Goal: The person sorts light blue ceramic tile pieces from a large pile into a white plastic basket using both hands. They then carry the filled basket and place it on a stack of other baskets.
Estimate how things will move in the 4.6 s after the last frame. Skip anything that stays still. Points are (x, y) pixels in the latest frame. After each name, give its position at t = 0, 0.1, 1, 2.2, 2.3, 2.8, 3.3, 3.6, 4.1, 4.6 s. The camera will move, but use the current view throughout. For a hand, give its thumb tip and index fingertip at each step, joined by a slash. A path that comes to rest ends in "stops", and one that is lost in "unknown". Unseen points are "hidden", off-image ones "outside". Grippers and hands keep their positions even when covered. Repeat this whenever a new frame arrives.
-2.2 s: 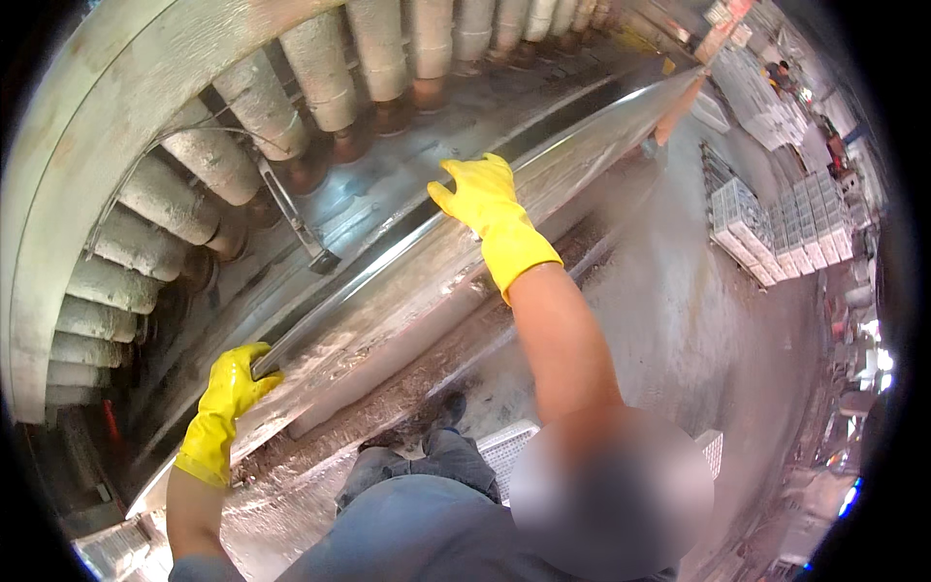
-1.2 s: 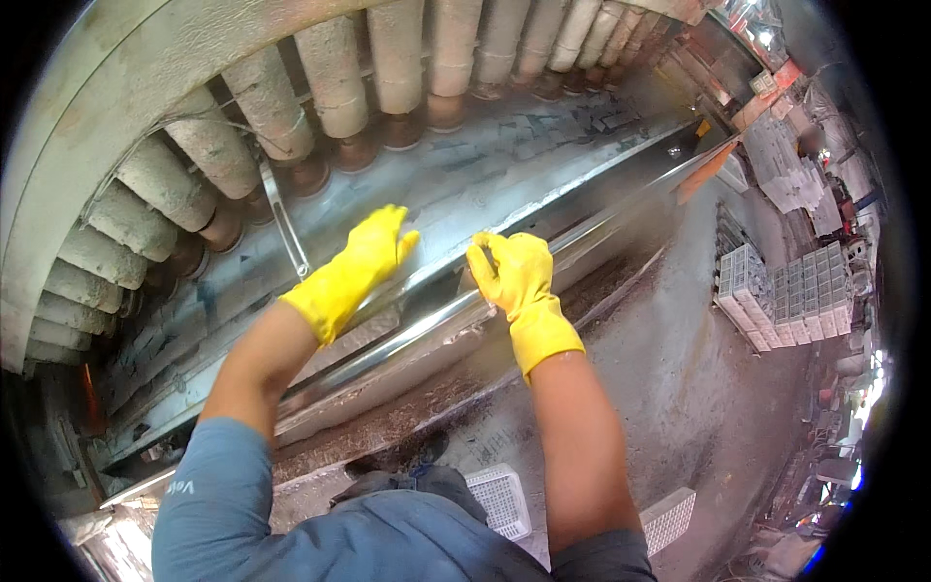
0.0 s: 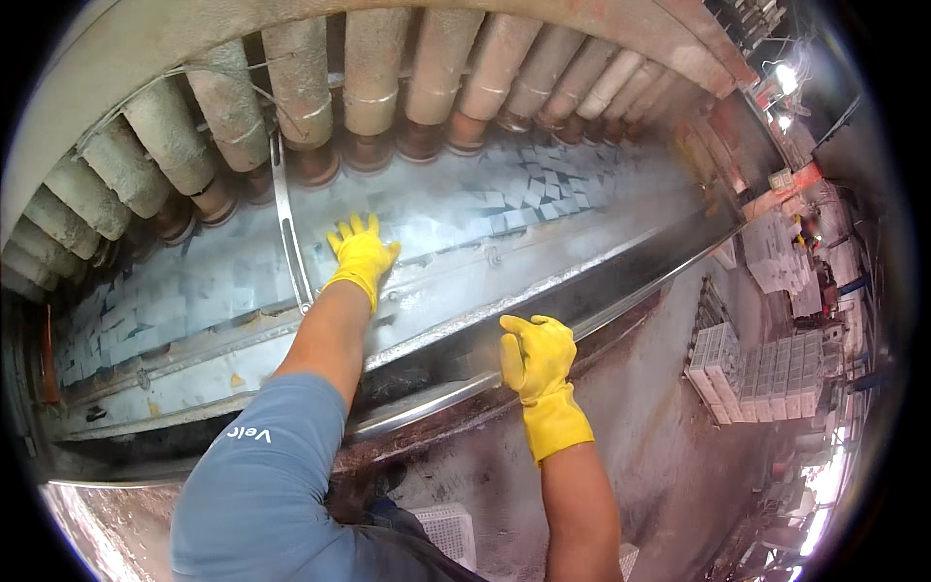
left hand: (397, 246)/(370, 215) (403, 236)/(378, 200) (277, 440)/(275, 384) (98, 401)/(93, 386) (97, 397)/(93, 382) (99, 414)/(97, 399) (242, 350)/(250, 315) (298, 307)/(305, 275) (319, 293)/(325, 261) (342, 274)/(345, 242)
right hand: (502, 334)/(506, 321) (503, 332)/(508, 318) (507, 304)/(510, 297) (377, 299)/(408, 313) (378, 293)/(407, 302) (379, 318)/(390, 314) (379, 372)/(393, 351) (368, 388)/(384, 360) (373, 402)/(388, 374) (374, 420)/(384, 390)

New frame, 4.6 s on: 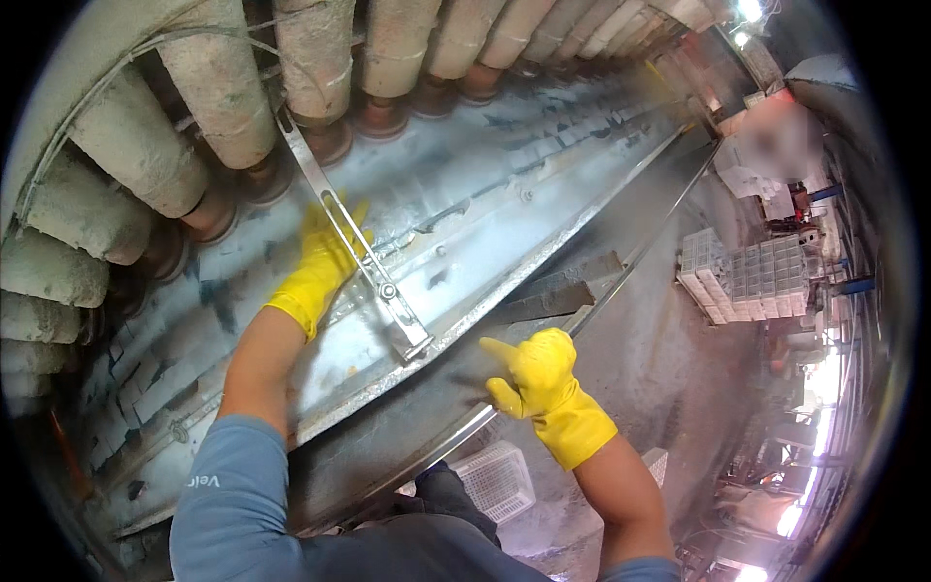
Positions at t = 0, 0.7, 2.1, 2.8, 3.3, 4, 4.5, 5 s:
left hand: (365, 238)/(361, 203) (365, 264)/(363, 226) (241, 372)/(210, 339) (131, 523)/(120, 508) (145, 535)/(130, 510) (168, 513)/(154, 484) (205, 400)/(194, 365) (239, 368)/(212, 321)
right hand: (482, 379)/(487, 343) (494, 361)/(497, 332) (492, 310)/(493, 295) (398, 374)/(405, 339) (290, 439)/(319, 414) (296, 446)/(321, 426) (300, 461)/(310, 443) (307, 475)/(315, 447)

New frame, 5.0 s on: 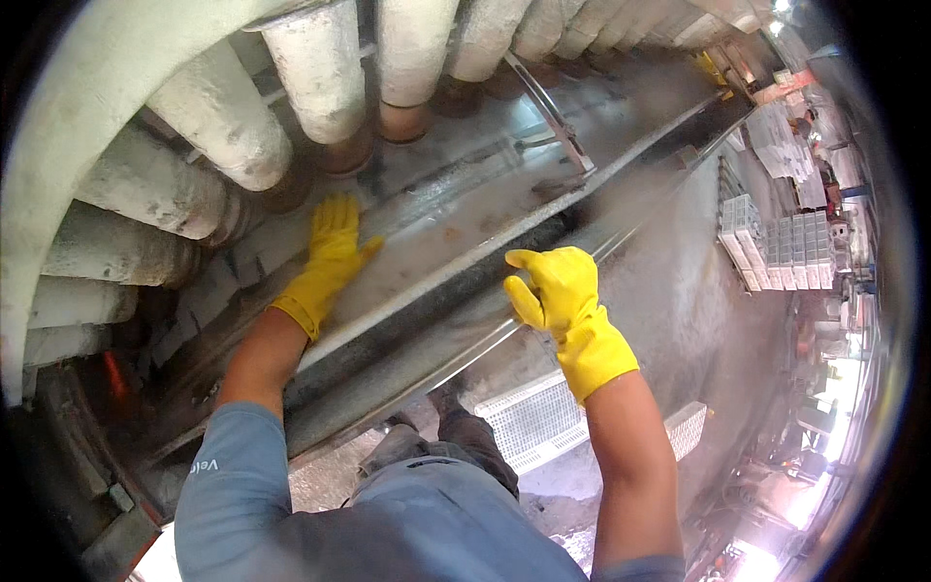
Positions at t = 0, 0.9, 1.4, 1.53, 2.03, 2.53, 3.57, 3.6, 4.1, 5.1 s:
left hand: (374, 242)/(352, 196) (345, 242)/(332, 201) (302, 250)/(279, 216) (309, 254)/(283, 220) (344, 213)/(320, 180) (340, 243)/(317, 197) (180, 452)/(170, 445) (181, 453)/(170, 445) (194, 475)/(178, 453) (254, 337)/(252, 309)
right hand: (504, 285)/(513, 257) (517, 287)/(522, 261) (519, 273)/(520, 251) (517, 274)/(521, 254) (520, 275)/(524, 253) (524, 266)/(525, 247) (430, 295)/(442, 275) (407, 308)/(422, 287) (336, 353)/(365, 333) (333, 379)/(346, 359)

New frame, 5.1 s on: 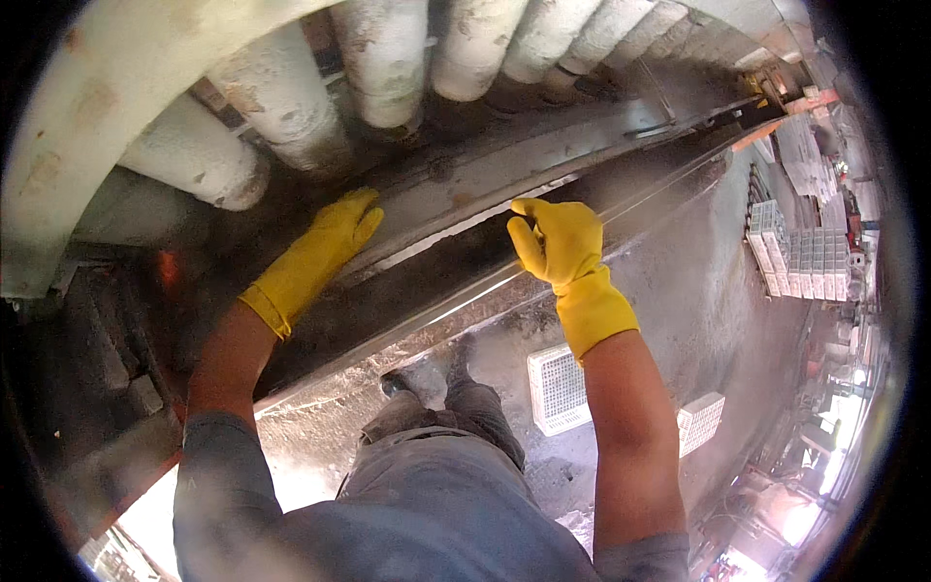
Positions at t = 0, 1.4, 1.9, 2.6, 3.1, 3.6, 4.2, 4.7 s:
left hand: (377, 215)/(373, 193) (379, 153)/(374, 121) (385, 168)/(374, 131) (365, 177)/(362, 148) (374, 170)/(368, 134) (378, 165)/(375, 133) (381, 207)/(370, 157) (302, 268)/(297, 237)
right hand: (509, 221)/(518, 208) (522, 236)/(525, 218) (526, 238)/(530, 219) (527, 233)/(528, 214) (523, 239)/(525, 217) (521, 235)/(525, 213) (524, 228)/(529, 213) (518, 213)/(524, 209)

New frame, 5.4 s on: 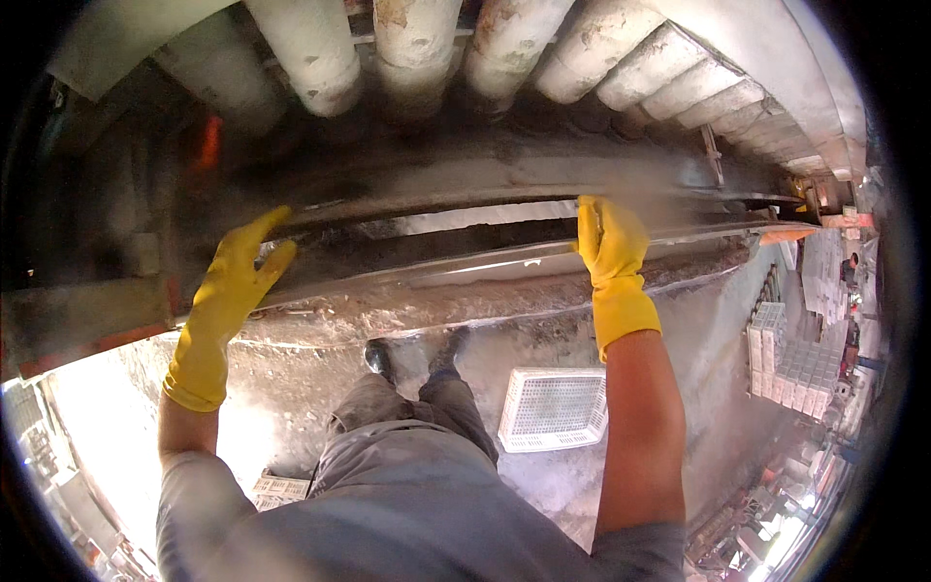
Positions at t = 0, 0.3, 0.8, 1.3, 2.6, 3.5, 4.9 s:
left hand: (287, 250)/(280, 213) (318, 222)/(320, 185) (374, 162)/(362, 126) (341, 157)/(341, 131) (316, 150)/(313, 115) (385, 169)/(391, 127) (617, 170)/(638, 130)
right hand: (583, 205)/(585, 205) (577, 209)/(580, 206) (584, 222)/(590, 208) (579, 224)/(586, 208) (584, 225)/(591, 209) (561, 214)/(577, 211) (541, 527)/(540, 529)

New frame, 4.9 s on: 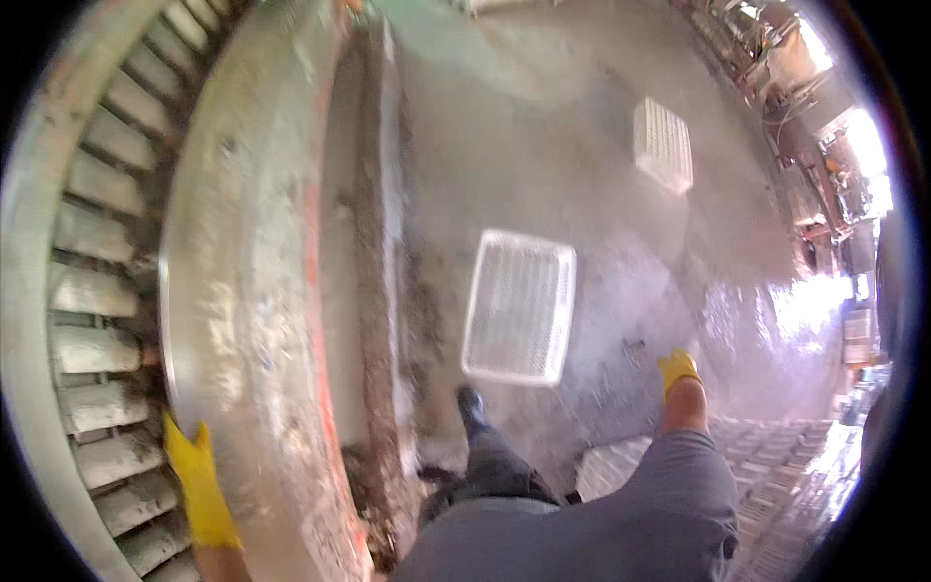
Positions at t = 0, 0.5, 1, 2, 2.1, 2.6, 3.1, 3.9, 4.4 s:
white plastic basket: (519, 308) (519, 308) (514, 299) hidden hidden (525, 71) (510, 17) outside outside
right hand: (649, 373)/(655, 366) (490, 400)/(502, 387) (484, 397)/(500, 393) (535, 157)/(543, 181) (529, 134)/(539, 156) (526, 59)/(535, 72) (518, 12)/(524, 19) outside outside

